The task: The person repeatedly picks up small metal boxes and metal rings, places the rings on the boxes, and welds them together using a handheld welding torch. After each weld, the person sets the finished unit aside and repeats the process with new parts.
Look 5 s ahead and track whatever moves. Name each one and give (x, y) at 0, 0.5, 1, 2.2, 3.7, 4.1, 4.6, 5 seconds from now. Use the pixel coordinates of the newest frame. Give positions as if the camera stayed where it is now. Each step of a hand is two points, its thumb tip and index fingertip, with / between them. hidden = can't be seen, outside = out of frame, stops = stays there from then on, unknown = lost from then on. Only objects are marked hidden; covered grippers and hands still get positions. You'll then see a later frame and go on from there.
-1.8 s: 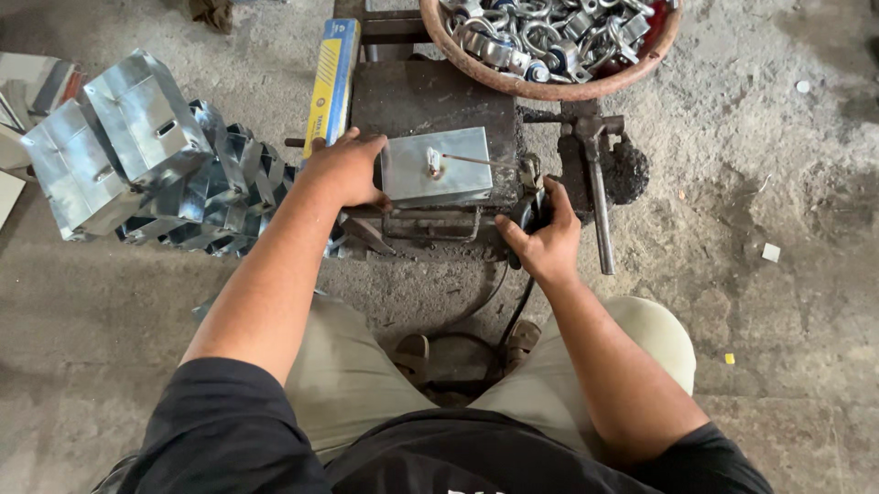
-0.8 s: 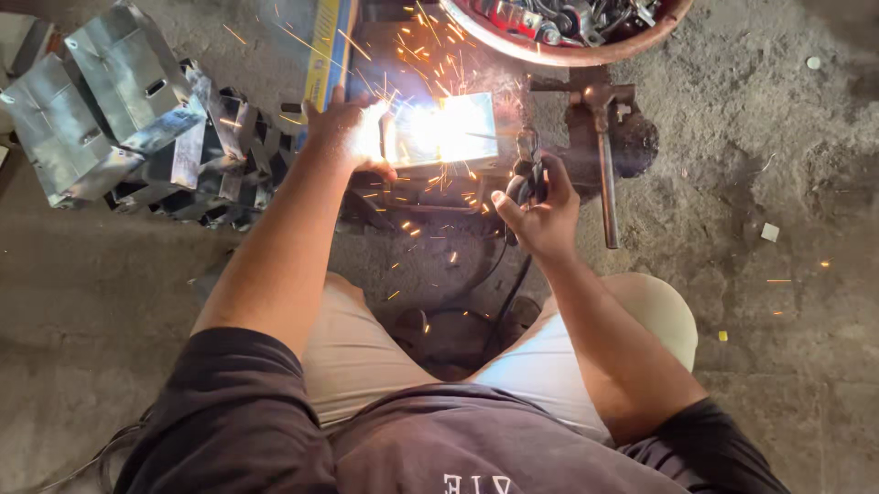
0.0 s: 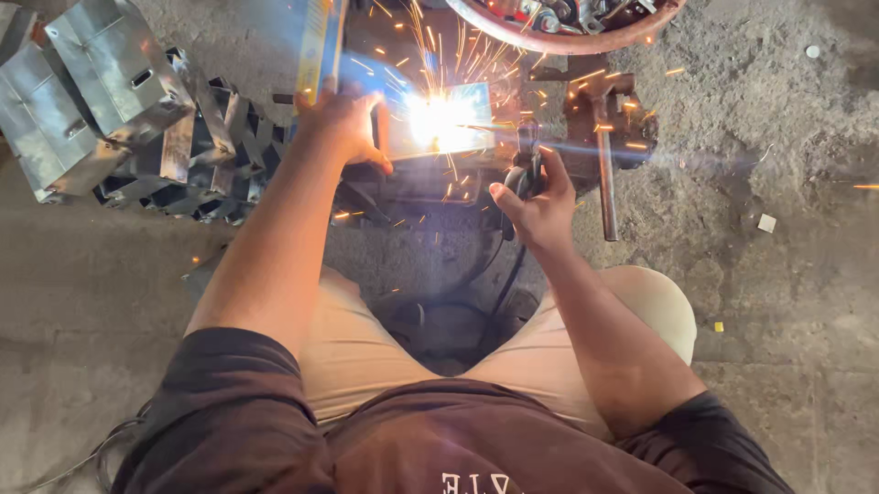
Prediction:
welding electrode holder: (525, 167) (563, 157) (408, 209) (403, 188) (509, 155) (743, 334) (716, 350) (716, 350)
small galvanized metal box: (437, 122) (438, 123) (438, 123) (438, 123) (438, 123) (434, 123) (437, 114) outside
left hand: (387, 178)/(377, 100) (443, 209)/(429, 183) (460, 305)/(462, 273) (472, 299)/(477, 265) (465, 282)/(470, 254) (407, 172)/(371, 80) (434, 172)/(470, 112) outside
right hand: (496, 185)/(521, 154) (553, 167)/(566, 139) (397, 233)/(416, 182) (389, 209)/(407, 164) (510, 171)/(515, 154) (783, 327)/(747, 316) (737, 376)/(722, 397) (761, 418)/(752, 443)

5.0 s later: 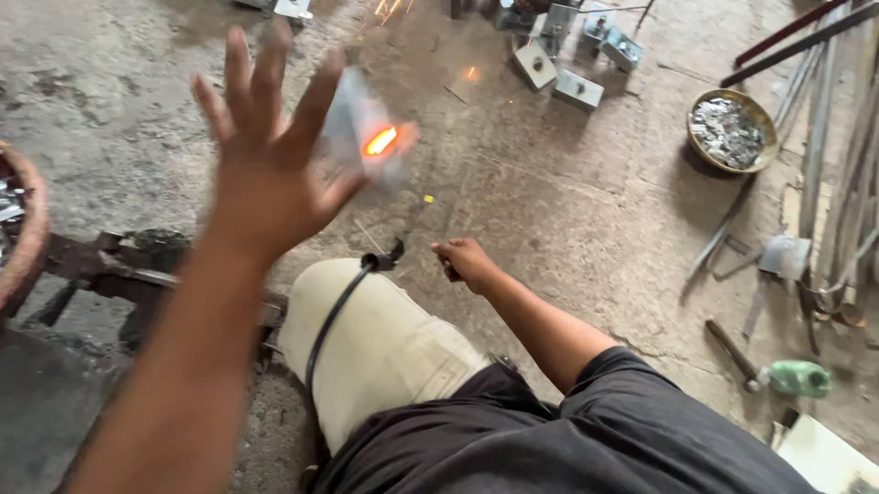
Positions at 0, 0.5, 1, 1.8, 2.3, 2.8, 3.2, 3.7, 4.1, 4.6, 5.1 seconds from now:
small galvanized metal box: hidden hidden outside outside outside outside (41, 466) outside outside outside (35, 489)
shiny metal ring fitting: hidden hidden hidden hidden hidden hidden hidden outside outside (24, 485) (2, 476)
steel-handled hammer: (151, 277) (151, 277) (151, 277) (151, 277) (151, 277) (151, 277) (151, 277) (151, 277) (151, 277) (151, 277) (131, 272)
left hand: (361, 190)/(322, 87) (212, 351)/(165, 329) outside outside outside (21, 428)/(25, 443) outside outside outside outside outside
right hand: (431, 241)/(446, 254) (407, 212)/(415, 229) (208, 303)/(225, 310) (134, 379)/(149, 381) (80, 392)/(115, 394) (113, 432)/(124, 416) (95, 466)/(101, 429) (38, 364)/(40, 317) (104, 466)/(101, 451) (108, 468)/(104, 465) (139, 324)/(124, 283)

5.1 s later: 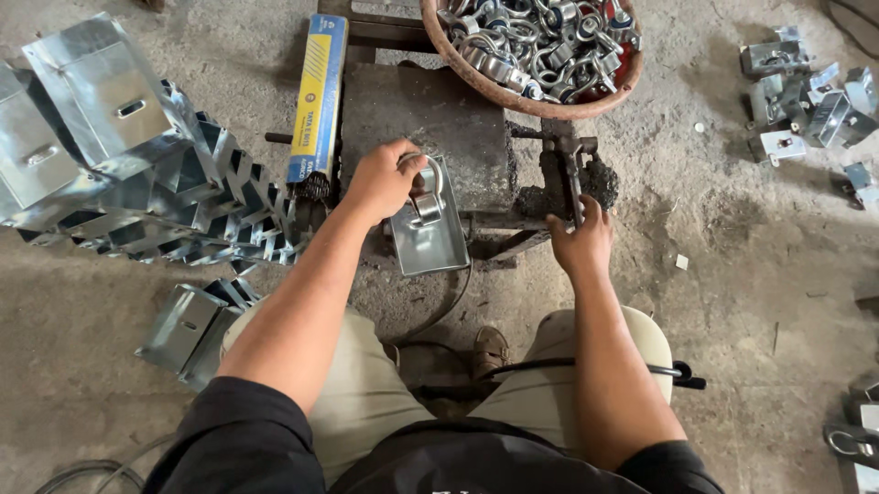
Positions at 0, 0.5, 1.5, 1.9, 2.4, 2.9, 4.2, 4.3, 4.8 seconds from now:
small galvanized metal box: (427, 220) (425, 220) (430, 222) (429, 222) (434, 220) (423, 228) (464, 161) (462, 163) (438, 176)
shiny metal ring fitting: (426, 191) (423, 193) (427, 197) (425, 192) (422, 199) (415, 205) (450, 157) (445, 165) hidden
steel-handled hammer: (573, 185) (578, 192) (772, 275) (469, 260) outside (526, 240) (564, 190) (566, 188) (574, 188)
left hand: (428, 163)/(424, 164) (429, 167)/(423, 160) (437, 175)/(427, 162) (429, 173)/(431, 162) (424, 174)/(415, 160) (416, 176)/(407, 172) (454, 130)/(451, 131) (445, 136)/(443, 136) (414, 156)/(409, 166)
right hand: (546, 218)/(577, 194) (561, 239)/(575, 233) (747, 302)/(737, 286) (504, 323)/(509, 314) (815, 327)/(837, 330) (523, 308)/(528, 304) (564, 240)/(572, 235) (564, 240)/(572, 236) (566, 256)/(575, 237)

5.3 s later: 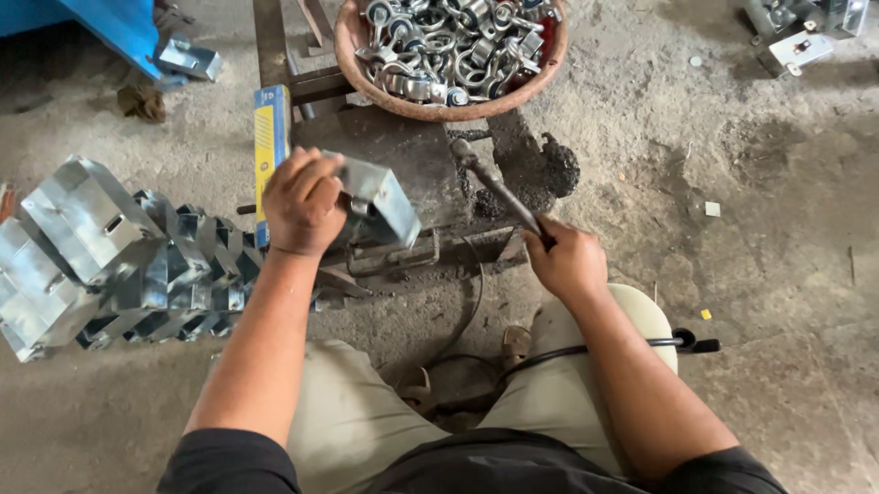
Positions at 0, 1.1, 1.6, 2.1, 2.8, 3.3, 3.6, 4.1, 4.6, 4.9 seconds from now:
welding electrode holder: (694, 343) (694, 343) (727, 273) (492, 201) (457, 198) (450, 204) (446, 205) stops
small galvanized metal box: (374, 200) (384, 189) (379, 179) stops
steel-handled hammer: (500, 189) (525, 189) stops
left hand: (331, 174)/(331, 185) (381, 180)/(375, 173) (353, 164)/(357, 161) (369, 173)/(366, 165) (375, 177)/(372, 169) (373, 173)/(371, 172) (372, 175)/(371, 173) (370, 173)/(370, 171) (361, 182)/(367, 171) (362, 180)/(363, 169)
right hand: (527, 235)/(538, 215) (680, 278)/(713, 263) (717, 280)/(756, 252) (489, 194)/(499, 180) (438, 211)/(456, 197) (430, 222)/(457, 190) (427, 226)/(450, 195) (424, 229)/(445, 202) stops

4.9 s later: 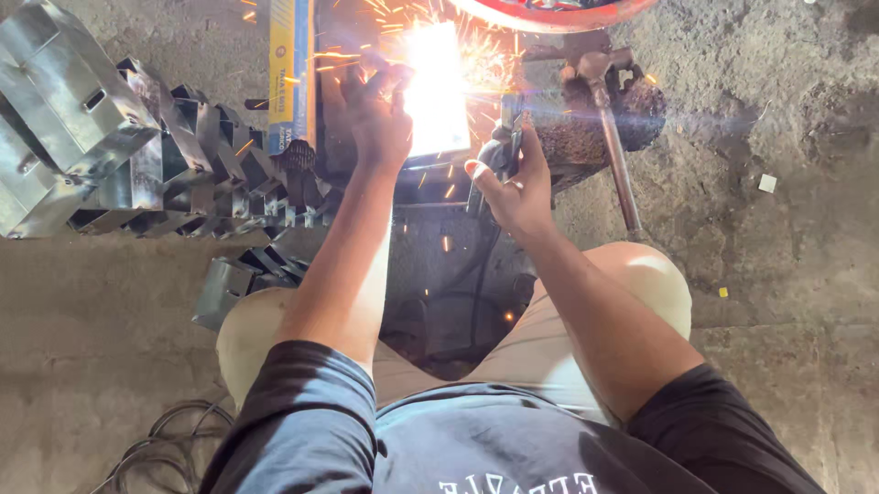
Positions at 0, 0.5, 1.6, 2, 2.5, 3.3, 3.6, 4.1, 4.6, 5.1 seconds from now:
welding electrode holder: (503, 144) (502, 145) (557, 143) (578, 142) (612, 182) (586, 167) (597, 166) (560, 158) (556, 169) (553, 176)
small galvanized metal box: (426, 91) (426, 93) (412, 112) (406, 120) (399, 124) (387, 105) (418, 139) (433, 124) stops
left hand: (399, 89)/(404, 74) (399, 92)/(407, 76) (403, 90)/(402, 84) (401, 122)/(360, 108) (399, 182)/(367, 163) (335, 179)/(370, 142) (372, 200)/(344, 101) (377, 189)/(361, 85) (378, 189)/(367, 100) (377, 189)/(366, 101)
right hand: (474, 163)/(495, 136) (470, 162)/(496, 131) (484, 157)/(505, 132) (563, 129)/(583, 122) (564, 186)/(632, 146) (547, 205)/(607, 161) (551, 189)/(597, 149) (527, 190)/(562, 140) (523, 201)/(539, 142) (519, 207)/(528, 147)

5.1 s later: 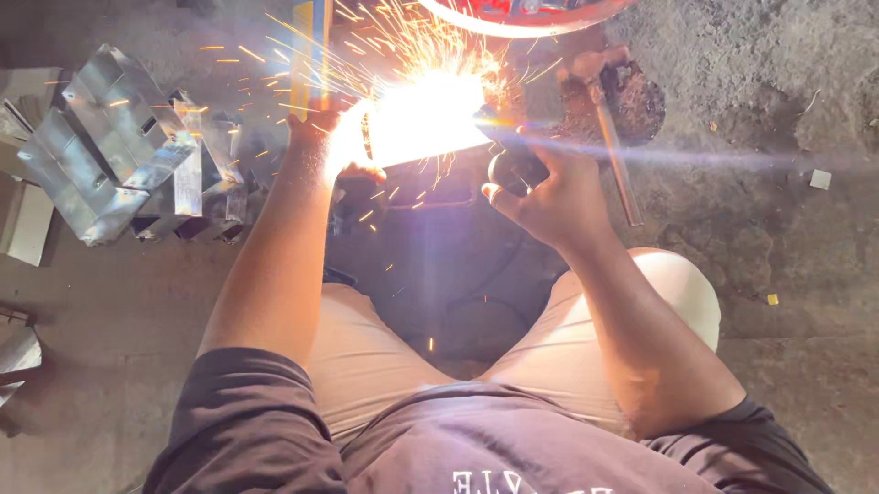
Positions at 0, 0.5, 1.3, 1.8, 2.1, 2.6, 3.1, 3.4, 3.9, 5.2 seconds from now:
welding electrode holder: (515, 156) (520, 156) (517, 158) (505, 168) (500, 173) (486, 179) (415, 206) stops
left hand: (378, 185)/(368, 106) (378, 187)/(365, 97) (377, 187)/(365, 106) (378, 194)/(355, 106) (377, 190)/(353, 102) (503, 291)/(497, 266) (517, 277)/(527, 249) (519, 293)/(531, 273) (524, 296)/(524, 273) (505, 294)/(509, 274)
right hand: (490, 189)/(494, 132) (493, 191)/(528, 130) (492, 183)/(518, 135) (477, 199)/(503, 155) (475, 202)/(498, 161) (494, 211)/(508, 167) (422, 237)/(417, 207) (424, 231)/(419, 201) (425, 230)/(420, 200) (430, 220)/(428, 189)

